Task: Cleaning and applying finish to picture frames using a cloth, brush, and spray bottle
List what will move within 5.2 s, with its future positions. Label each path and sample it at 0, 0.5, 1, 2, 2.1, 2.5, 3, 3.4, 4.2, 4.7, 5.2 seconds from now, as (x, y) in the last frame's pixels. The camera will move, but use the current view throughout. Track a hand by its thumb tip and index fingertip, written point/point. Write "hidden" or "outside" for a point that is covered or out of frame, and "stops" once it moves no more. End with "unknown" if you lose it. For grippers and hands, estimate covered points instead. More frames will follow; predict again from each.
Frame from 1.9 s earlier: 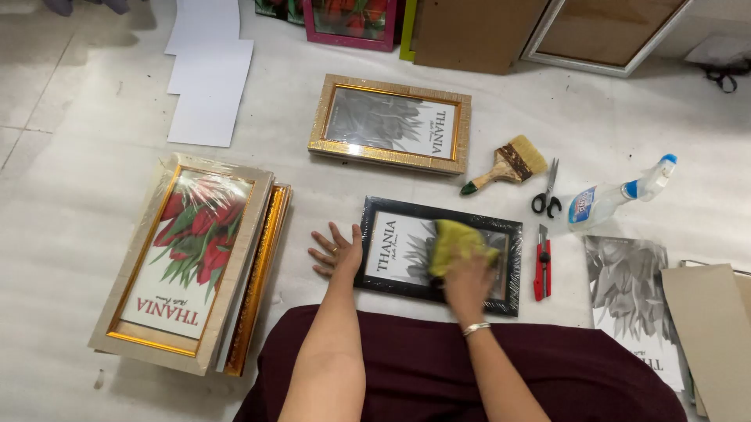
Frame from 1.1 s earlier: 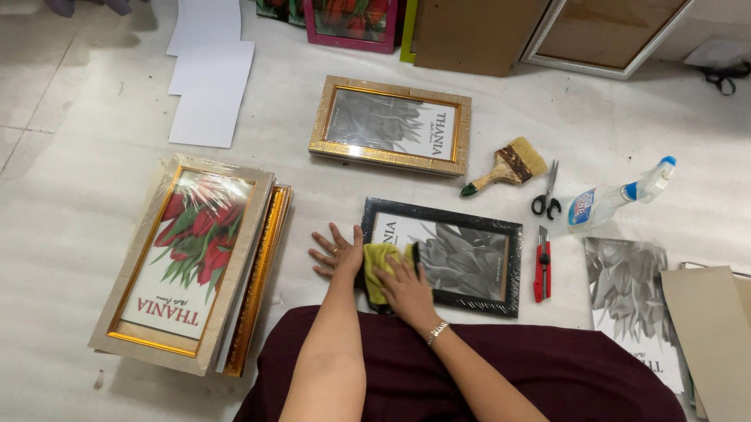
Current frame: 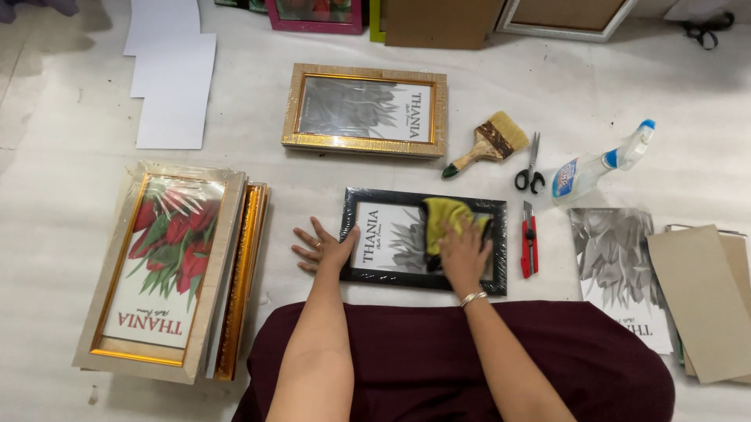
yellow-green cloth with black trim: (453, 230) (544, 226) (555, 246) stops
black picture frame with gray tulip print: (424, 240) (424, 240) (424, 240) (426, 243) (427, 245) (430, 251) (433, 262) (432, 252) (437, 270) (434, 287) (434, 266)
left hand: (357, 227)/(311, 219) (358, 228)/(310, 221) (356, 229)/(310, 222) (353, 239)/(344, 226) (351, 238)/(342, 226) (346, 231)/(341, 228) (337, 226)/(349, 233) (335, 223)/(343, 228) (315, 226)/(335, 232) (334, 240)/(331, 227) (335, 239)/(339, 236)
right hand: (442, 241)/(445, 224) (558, 233)/(552, 215) (501, 239)/(506, 229) (502, 245)/(515, 231) (507, 242)/(516, 231) (509, 238)/(515, 234) (520, 230)/(507, 232) (525, 234)/(514, 236) (565, 219)/(525, 224) (516, 254)/(512, 254) (537, 239)/(535, 227)

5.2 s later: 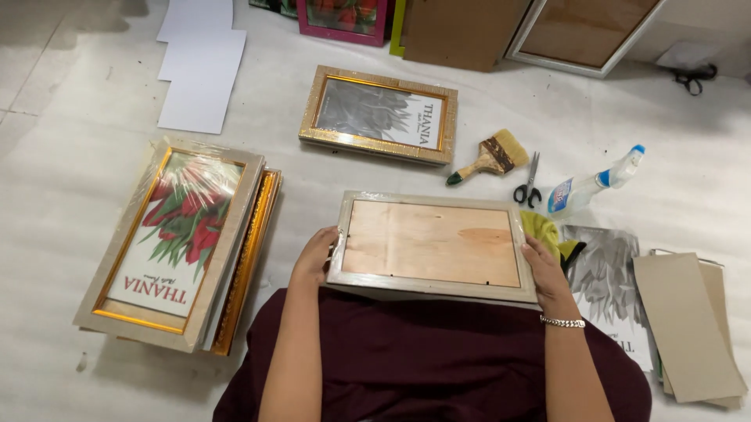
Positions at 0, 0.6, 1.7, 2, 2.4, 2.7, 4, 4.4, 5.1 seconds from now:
black picture frame with gray tulip print: (432, 245) (348, 173) (395, 107) stops
beige and gold picture frame with red tulip print: (171, 241) (171, 241) (171, 241) (171, 241) (171, 241) (172, 214) (359, 203) (437, 213) (427, 235)
left hand: (334, 229)/(337, 228) (262, 172)/(251, 165) (278, 176)/(250, 159) (292, 247)/(279, 228) (252, 268)/(241, 252) (196, 296)/(152, 304) (285, 255)/(258, 233) (345, 215)/(344, 210) (355, 239)/(350, 236)
right hand: (524, 247)/(524, 237) (434, 185)/(439, 176) (375, 194)/(387, 179) (371, 243)/(375, 234) (352, 231)/(351, 226) (287, 192)/(289, 187) (463, 199)/(454, 201) (521, 225)/(512, 235) (497, 253)/(498, 254)

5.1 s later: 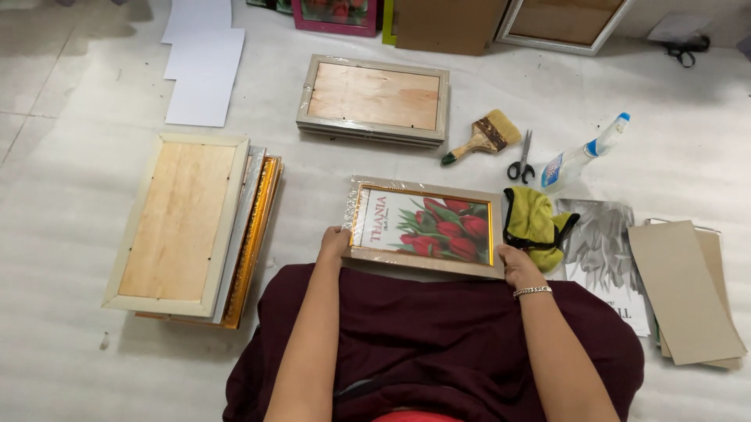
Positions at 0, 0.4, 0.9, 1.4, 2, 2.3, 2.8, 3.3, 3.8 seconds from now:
yellow-green cloth with black trim: (537, 226) (537, 226) (537, 226) (537, 226) (536, 221) (538, 221) (568, 204) (548, 214) (540, 213)
left hand: (350, 232)/(345, 229) (351, 229)/(343, 233) (351, 232)/(341, 231) (345, 232)/(338, 228) (346, 214)/(306, 211) (349, 215)/(306, 212) (347, 216)/(306, 212) (348, 217)/(306, 212) (357, 218)/(340, 216)
right hand: (497, 244)/(499, 245) (490, 242)/(502, 245) (487, 243)/(500, 244) (489, 240)/(501, 232) (509, 233)/(508, 228) (512, 237)/(514, 229) (558, 223)/(580, 216) (512, 232)/(518, 229) (480, 241)/(498, 235)

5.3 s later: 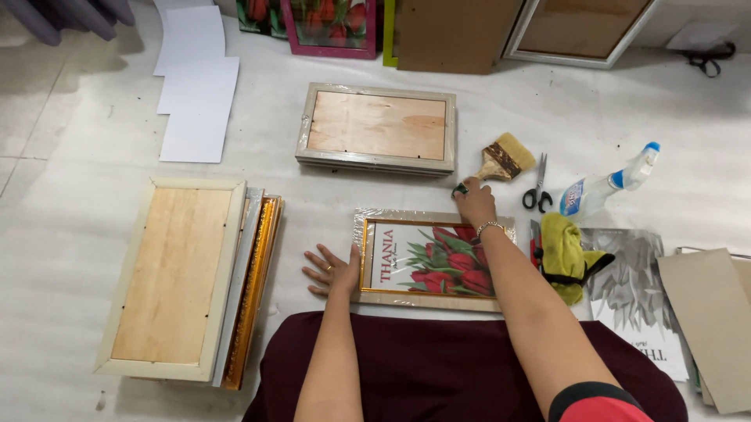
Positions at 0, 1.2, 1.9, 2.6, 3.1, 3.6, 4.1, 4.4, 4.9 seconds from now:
wide wooden paintbrush: (496, 164) (535, 205) (531, 248) (535, 236) (534, 226) (524, 235) (512, 268) (533, 225) (507, 277)
right hand: (455, 193)/(467, 182) (546, 207)/(553, 203) (514, 255)/(535, 258) (512, 246)/(534, 246) (522, 226)/(526, 210) (508, 242)/(524, 245) (504, 271)/(521, 277) (519, 224)/(528, 207) (501, 288)/(516, 285)

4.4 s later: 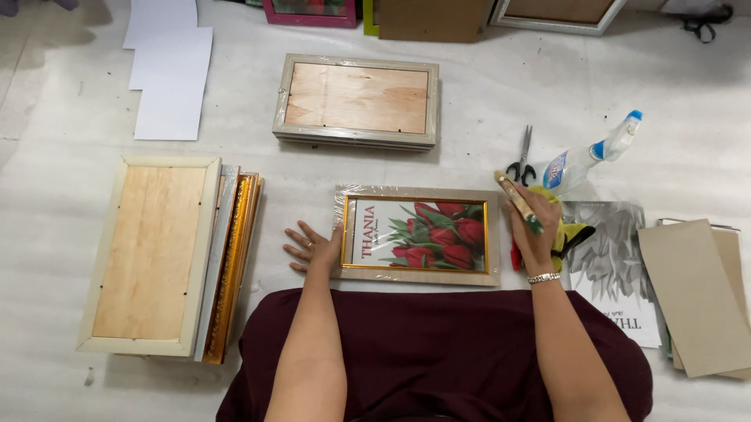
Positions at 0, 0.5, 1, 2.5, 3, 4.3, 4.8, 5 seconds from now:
wide wooden paintbrush: (516, 200) (491, 254) (391, 250) (446, 210) (478, 248) (412, 248) (410, 220) (394, 244)
right hand: (504, 200)/(512, 183) (485, 265)/(500, 261) (381, 259)/(396, 249) (451, 220)/(447, 202) (470, 255)/(490, 247) (401, 261)/(419, 254) (393, 229)/(414, 223) (380, 257)/(394, 249)

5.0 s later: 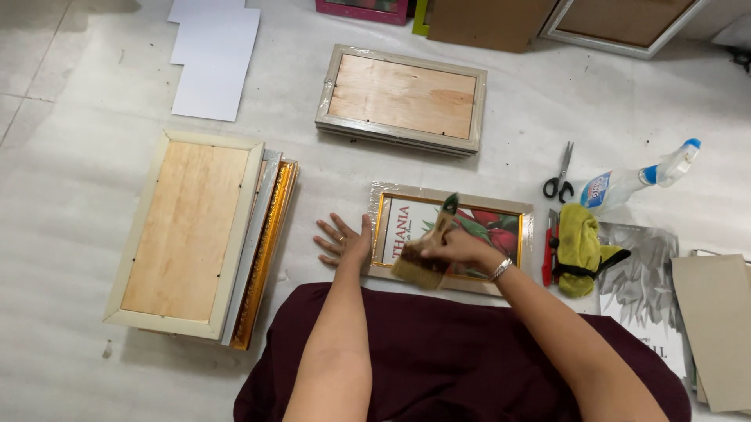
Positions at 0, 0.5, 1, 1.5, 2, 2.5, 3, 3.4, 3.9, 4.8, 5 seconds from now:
wide wooden paintbrush: (428, 249) (415, 247) (425, 200) (412, 177) (435, 195) (573, 222) (415, 220) (402, 219) (564, 248) (412, 249) (479, 255)
right hand: (415, 260)/(425, 253) (405, 257)/(415, 251) (410, 209)/(427, 214) (398, 182)/(414, 186) (417, 196)/(429, 177) (555, 219)/(580, 216) (406, 228)/(410, 198) (381, 218)/(393, 195) (551, 250)/(563, 232) (400, 250)/(410, 224) (458, 256)/(470, 234)

